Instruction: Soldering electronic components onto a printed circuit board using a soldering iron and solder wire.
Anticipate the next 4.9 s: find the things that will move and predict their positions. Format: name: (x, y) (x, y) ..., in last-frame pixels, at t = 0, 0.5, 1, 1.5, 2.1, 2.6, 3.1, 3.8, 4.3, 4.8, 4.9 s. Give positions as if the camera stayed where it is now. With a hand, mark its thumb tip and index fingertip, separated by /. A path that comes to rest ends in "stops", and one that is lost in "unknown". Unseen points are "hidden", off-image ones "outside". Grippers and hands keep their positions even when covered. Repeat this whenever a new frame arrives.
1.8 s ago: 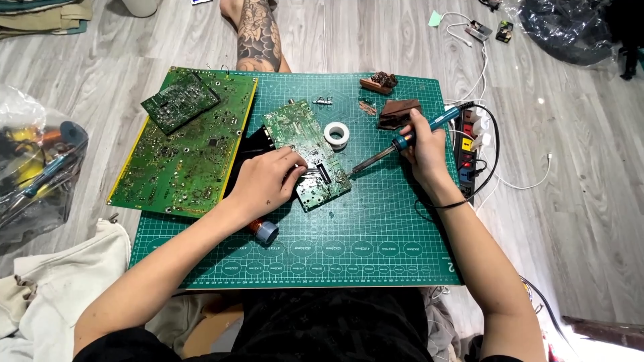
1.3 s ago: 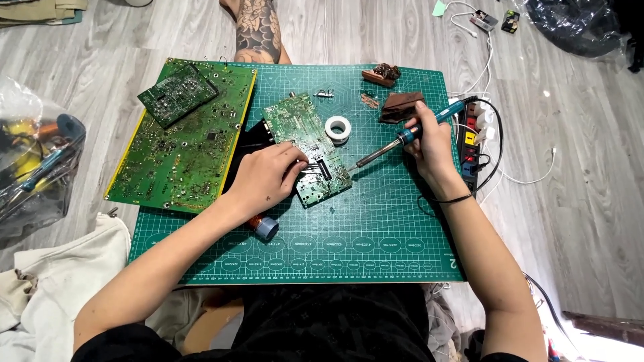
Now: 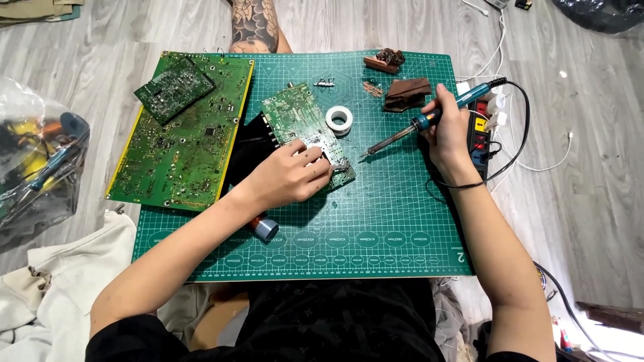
left hand: (335, 166)/(320, 173) (331, 161)/(321, 168) (328, 165)/(320, 172) (326, 161)/(321, 170) (330, 151)/(326, 157) (327, 156)/(324, 164) (326, 155)/(327, 163) (329, 157)/(327, 163) stops
right hand: (443, 86)/(423, 113) (442, 86)/(424, 114) (442, 86)/(423, 114) (440, 86)/(423, 114) (442, 87)/(423, 113) (440, 87)/(421, 115) (439, 85)/(421, 114) (434, 86)/(415, 115) stops

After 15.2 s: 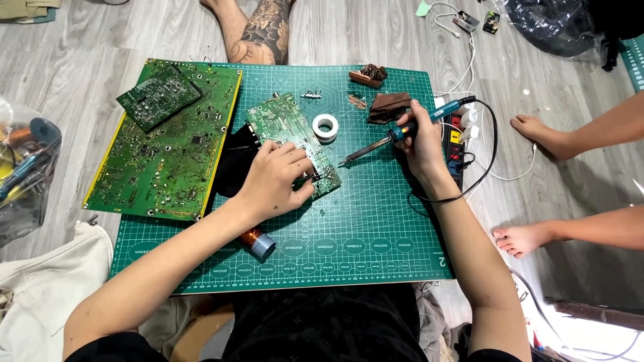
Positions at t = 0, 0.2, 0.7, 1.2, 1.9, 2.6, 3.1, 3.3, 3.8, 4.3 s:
black tweezers: (306, 178) (307, 177) (310, 175) (308, 173) (303, 170) (300, 164) (300, 158) (299, 152) stops
left hand: (312, 176)/(307, 174) (311, 174)/(306, 173) (313, 175)/(308, 173) (314, 169)/(309, 169) (312, 165)/(310, 166) (304, 161)/(304, 160) (302, 156)/(304, 152) stops

